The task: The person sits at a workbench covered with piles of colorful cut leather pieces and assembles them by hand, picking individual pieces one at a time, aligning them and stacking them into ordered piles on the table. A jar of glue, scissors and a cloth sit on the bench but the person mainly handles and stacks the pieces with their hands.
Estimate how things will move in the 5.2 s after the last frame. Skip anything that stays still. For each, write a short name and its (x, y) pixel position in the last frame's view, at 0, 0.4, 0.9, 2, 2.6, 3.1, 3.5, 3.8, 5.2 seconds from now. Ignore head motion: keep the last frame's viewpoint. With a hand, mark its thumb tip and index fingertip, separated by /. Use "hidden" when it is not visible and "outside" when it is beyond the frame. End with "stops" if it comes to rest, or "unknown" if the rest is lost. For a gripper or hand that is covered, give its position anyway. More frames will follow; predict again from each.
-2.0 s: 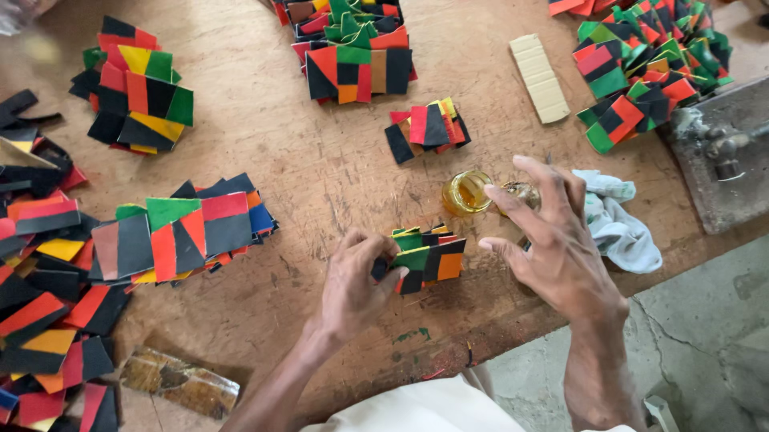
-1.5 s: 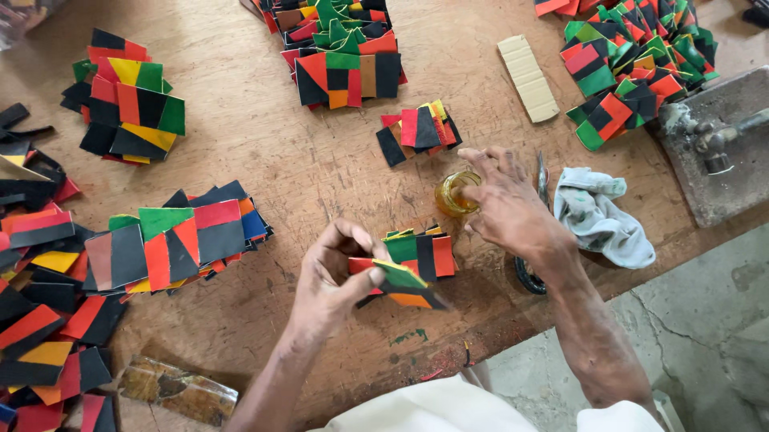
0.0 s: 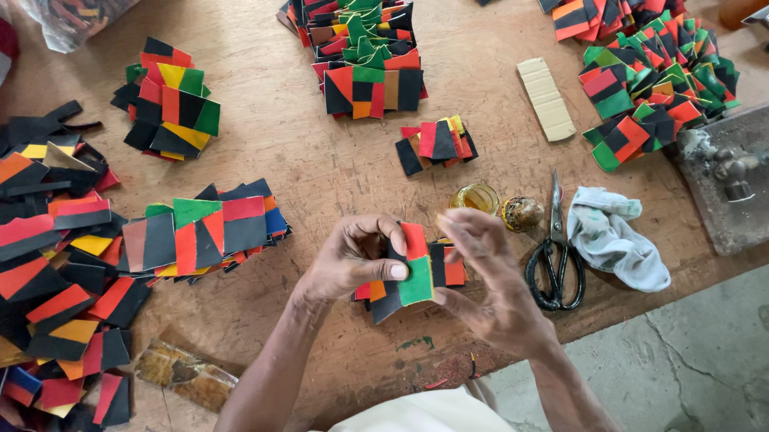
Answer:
green, red, yellow and black patchwork leather piece: (398, 275) (383, 260) (391, 255) (429, 269) (486, 170) (435, 130) (417, 130) stops
small black leather piece with red triangle: hidden hidden hidden hidden (373, 279) (373, 279) (373, 279) (378, 276) (405, 259)
left hand: (405, 273)/(398, 253) (398, 255)/(390, 235) (400, 256)/(395, 236) (403, 334)/(409, 294) (433, 256)/(441, 209) (406, 173)/(426, 140) (399, 181)/(423, 150) (371, 281)/(372, 251) (403, 270)/(404, 242)
right hand: (431, 298)/(438, 235) (432, 326)/(432, 276) (425, 302)/(427, 245) (446, 286)/(489, 214) (500, 236)/(562, 177) (542, 269)/(589, 220) (502, 267)/(530, 216) (484, 258)/(483, 212) (417, 314)/(429, 231)

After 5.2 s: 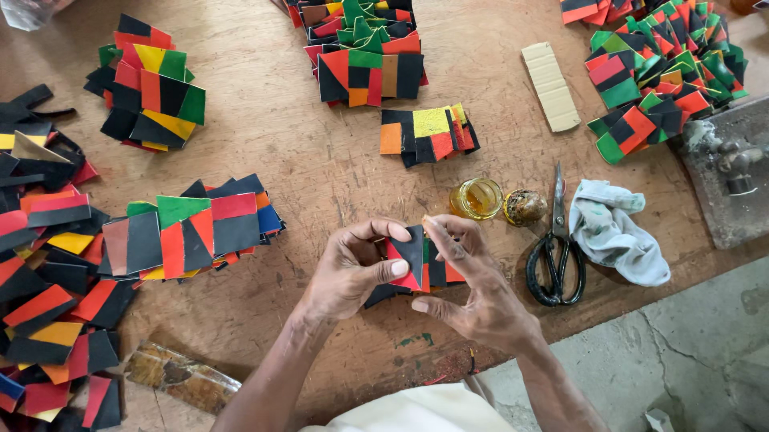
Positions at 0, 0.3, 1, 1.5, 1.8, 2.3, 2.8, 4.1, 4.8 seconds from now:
small black leather piece with red triangle: (405, 258) (403, 251) (406, 242) (427, 141) (430, 133) stops
red and black striped leather piece with green patch: (440, 266) (440, 266) (440, 266) (440, 266) (440, 266) (438, 260) (435, 263) (405, 235) (406, 235)
left hand: (403, 268)/(404, 238) (399, 261)/(400, 231) (402, 248)/(400, 219) (420, 152)/(431, 144) (416, 151)/(430, 141) (411, 269)/(423, 240) (412, 277)/(435, 240) (399, 236)/(386, 197) (402, 236)/(394, 198)
right hand: (417, 311)/(430, 228) (418, 297)/(438, 225) (408, 300)/(422, 232) (469, 310)/(478, 265) (495, 300)/(509, 256) (490, 248)/(481, 204) (500, 243)/(492, 206) (457, 294)/(486, 231) (428, 278)/(453, 223)

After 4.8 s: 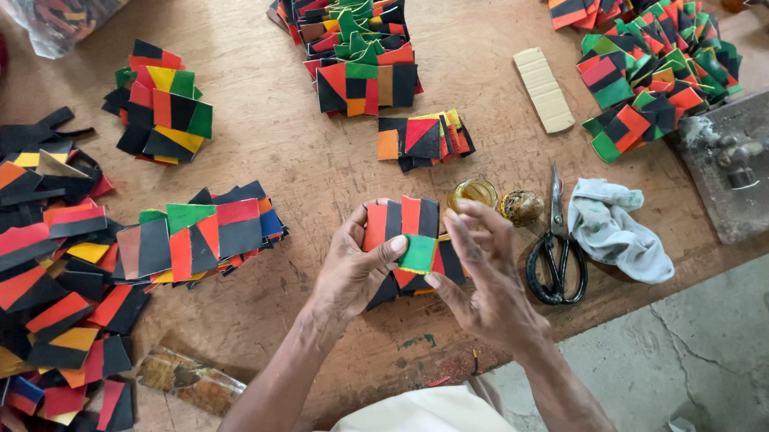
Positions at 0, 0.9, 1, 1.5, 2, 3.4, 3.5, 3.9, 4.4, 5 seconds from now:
red and black striped leather piece with green patch: (401, 234) (380, 206) (404, 223) (441, 262) (411, 137) (404, 134) stops
small tan and black leather piece: (383, 292) (383, 292) (383, 292) (383, 292) (383, 292) (369, 270) (373, 265) (390, 251) (395, 257) (401, 256)
left hand: (401, 238)/(393, 202) (376, 214)/(372, 192) (394, 222)/(392, 203) (430, 302)/(419, 262) (400, 171)/(413, 137) (375, 280)/(356, 263) (375, 271)/(355, 252) (393, 265)/(392, 237) (398, 268)/(397, 238) (405, 268)/(405, 236)
right hand: (428, 279)/(448, 223) (410, 317)/(460, 231) (431, 283)/(485, 208) (468, 254)/(525, 172) (534, 276)/(578, 218) (498, 247)/(496, 212) (521, 227)/(540, 186) (418, 317)/(423, 236) (411, 300)/(417, 235) (409, 294)/(416, 222)

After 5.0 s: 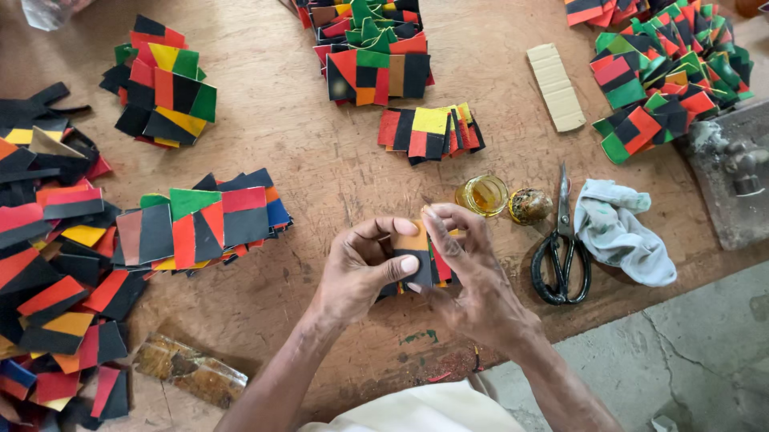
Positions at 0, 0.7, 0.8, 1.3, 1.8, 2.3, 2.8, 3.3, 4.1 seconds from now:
small tan and black leather piece: (411, 252) (422, 133) stops
green, crimson and black leather piece with orange triangle: (441, 264) (441, 264) (441, 264) (441, 264) (434, 263) (412, 270) (410, 259) (410, 282) (406, 262)
left hand: (411, 263)/(411, 230) (412, 147)/(419, 142) (415, 147)/(421, 140) (402, 222)/(406, 205) (409, 273)/(400, 255) (405, 260)/(390, 242) (404, 263)/(403, 232) (406, 281)/(408, 269) (399, 261)/(405, 246)
right hand: (413, 289)/(425, 218) (467, 310)/(470, 268) (475, 307)/(481, 264) (493, 271)/(505, 221) (482, 235)/(483, 207) (506, 245)/(501, 212) (471, 291)/(487, 226) (423, 328)/(413, 252) (434, 326)/(435, 261)

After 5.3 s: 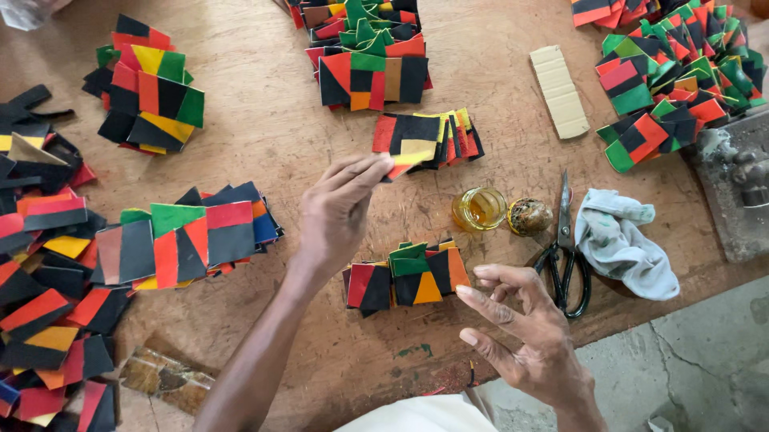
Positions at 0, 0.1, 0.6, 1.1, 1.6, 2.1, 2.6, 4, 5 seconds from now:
green, crimson and black leather piece with orange triangle: (387, 168) (391, 142) (408, 132) (384, 151) stops
small crimson and black leather piece: (368, 287) (368, 287) (368, 287) (374, 284) (363, 285) (382, 267) (396, 261) (402, 143) (404, 142)
left hand: (373, 192)/(386, 166) (381, 172)/(400, 143) (398, 181)/(415, 142) (371, 293)/(371, 257) (367, 291)/(364, 274) (379, 278)/(378, 254) (390, 268)/(389, 243) (399, 163)/(408, 153) (410, 297)/(422, 255)
right hand: (462, 335)/(463, 290) (464, 333)/(465, 288) (487, 306)/(496, 257) (482, 255)/(479, 213) (503, 265)/(496, 221) (474, 323)/(495, 258) (409, 334)/(418, 246) (462, 334)/(475, 281) (497, 254)/(483, 211)

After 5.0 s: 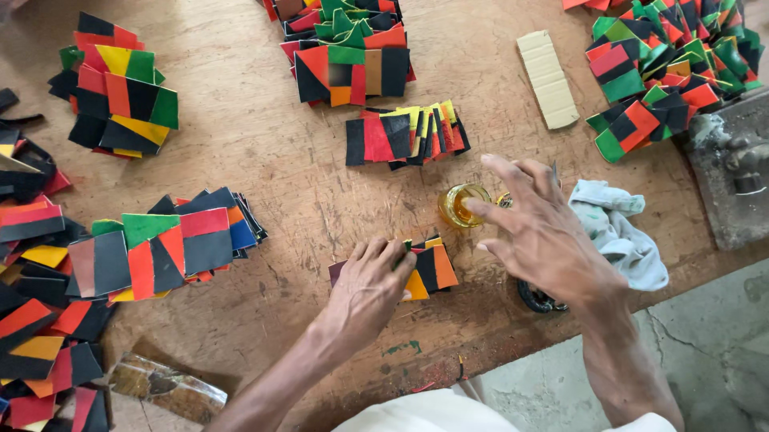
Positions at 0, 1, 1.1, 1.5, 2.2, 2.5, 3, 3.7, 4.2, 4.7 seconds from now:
orange, black and green leather piece with yellow wedge: (421, 270) (409, 261) (385, 255) (371, 243) (371, 244) (377, 246) (376, 229) (386, 181) (376, 136) (373, 138)
left hand: (399, 293)/(410, 251) (405, 275)/(402, 239) (396, 268)/(391, 222) (380, 246)/(381, 215) (383, 242)/(384, 225) (389, 245)/(389, 225) (370, 223)/(372, 218) (366, 199)/(385, 183) (363, 158)/(389, 128) (354, 279)/(357, 252)
right hand: (485, 250)/(470, 206) (519, 274)/(565, 236) (482, 287)/(514, 241) (401, 312)/(421, 239) (397, 306)/(411, 250) (399, 306)/(423, 243) (404, 324)/(463, 243) (478, 260)/(521, 202) (508, 277)/(551, 223) (481, 260)/(480, 213)

